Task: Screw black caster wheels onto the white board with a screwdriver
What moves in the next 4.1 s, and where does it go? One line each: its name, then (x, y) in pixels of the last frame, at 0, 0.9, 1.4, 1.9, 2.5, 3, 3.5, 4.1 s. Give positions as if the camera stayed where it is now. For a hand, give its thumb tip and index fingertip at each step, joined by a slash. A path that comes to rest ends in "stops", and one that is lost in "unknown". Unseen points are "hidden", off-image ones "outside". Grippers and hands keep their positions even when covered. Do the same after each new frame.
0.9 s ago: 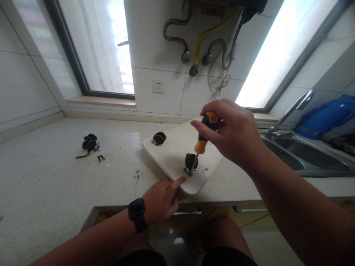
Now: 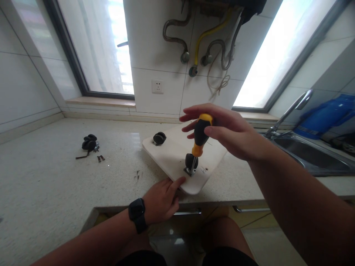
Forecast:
right hand: (202, 129)/(186, 114) (191, 130)/(191, 120) (192, 140)/(189, 121) (197, 138)/(184, 116) (198, 137)/(186, 117) (198, 131)/(189, 105) (193, 134)/(207, 118) (190, 137)/(196, 120)

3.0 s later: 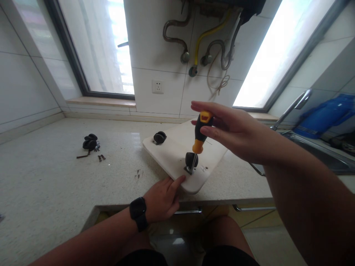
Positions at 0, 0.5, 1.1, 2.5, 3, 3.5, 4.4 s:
yellow and black screwdriver: (199, 140) (204, 142) (202, 143) (199, 144) (202, 142) (200, 145) (207, 138)
right hand: (198, 129)/(189, 104) (193, 131)/(207, 116) (190, 134)/(195, 118) (193, 136)/(190, 119) (189, 128)/(195, 114) (191, 141)/(201, 126) (203, 124)/(215, 118)

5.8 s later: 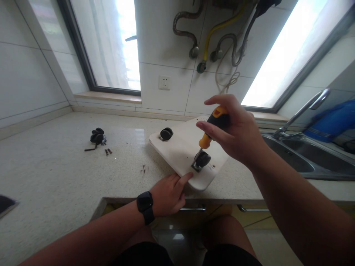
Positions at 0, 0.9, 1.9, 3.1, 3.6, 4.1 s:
yellow and black screwdriver: (207, 135) (206, 136) (202, 133) (203, 132) (228, 133) (235, 139)
right hand: (198, 124)/(205, 108) (206, 128)/(193, 110) (200, 122)/(199, 108) (194, 122)/(203, 104) (230, 118)/(237, 92) (239, 127)/(251, 99)

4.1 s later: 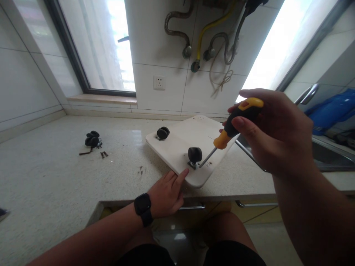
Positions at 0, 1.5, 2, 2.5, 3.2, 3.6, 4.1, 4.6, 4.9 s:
yellow and black screwdriver: (226, 135) (215, 136) (216, 137) (218, 138) (220, 140) (215, 144) (215, 143) (204, 148) (208, 147)
left hand: (179, 193)/(188, 169) (180, 194)/(187, 172) (228, 113)/(213, 109) unknown
right hand: (230, 123)/(240, 95) (217, 123)/(202, 95) (217, 124)/(209, 95) (226, 145)/(230, 131) (221, 155)/(217, 149) stops

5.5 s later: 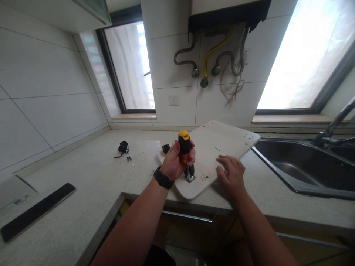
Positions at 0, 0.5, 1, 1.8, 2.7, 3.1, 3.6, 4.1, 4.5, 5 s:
yellow and black screwdriver: (186, 153) (185, 157) (174, 163) (174, 167) (175, 168) (175, 169) (173, 173) (173, 169) (172, 169) (180, 160)
left hand: (177, 138)/(193, 146) (178, 141)/(190, 156) (164, 147)/(179, 165) (189, 211)/(183, 169) (190, 209)/(183, 169) (190, 210)/(183, 169) (190, 209)/(183, 170) (190, 209)/(183, 170) (190, 210)/(183, 169) (189, 209)/(181, 166)
right hand: (219, 167)/(217, 162) (218, 168)/(216, 163) (210, 156)/(205, 141) (164, 166)/(168, 153) (166, 165)/(164, 148) (169, 169)/(164, 153) (173, 171)/(152, 156) (164, 170)/(157, 151) (166, 164)/(159, 152) (180, 146)/(180, 129)

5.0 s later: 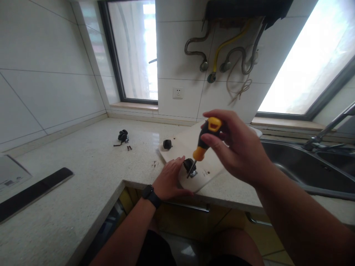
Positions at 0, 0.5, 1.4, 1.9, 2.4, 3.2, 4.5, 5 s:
yellow and black screwdriver: (201, 149) (217, 143) (215, 142) (214, 144) (213, 145) (213, 143) (211, 142) (209, 142)
small screw: hidden hidden hidden hidden (127, 142) (141, 130) (184, 150) (181, 150)
left hand: (193, 198)/(187, 158) (194, 199)/(186, 158) (126, 142)/(127, 142) (127, 142)/(126, 141) (128, 142)/(126, 142) (144, 130)/(142, 131) (187, 149)/(181, 155) (184, 149)/(179, 154)
right hand: (203, 135)/(203, 118) (224, 127)/(224, 128) (222, 132)/(228, 134) (219, 134)/(227, 134) (219, 134)/(226, 134) (221, 133)/(229, 135) (218, 133)/(228, 134) (215, 132)/(226, 133)

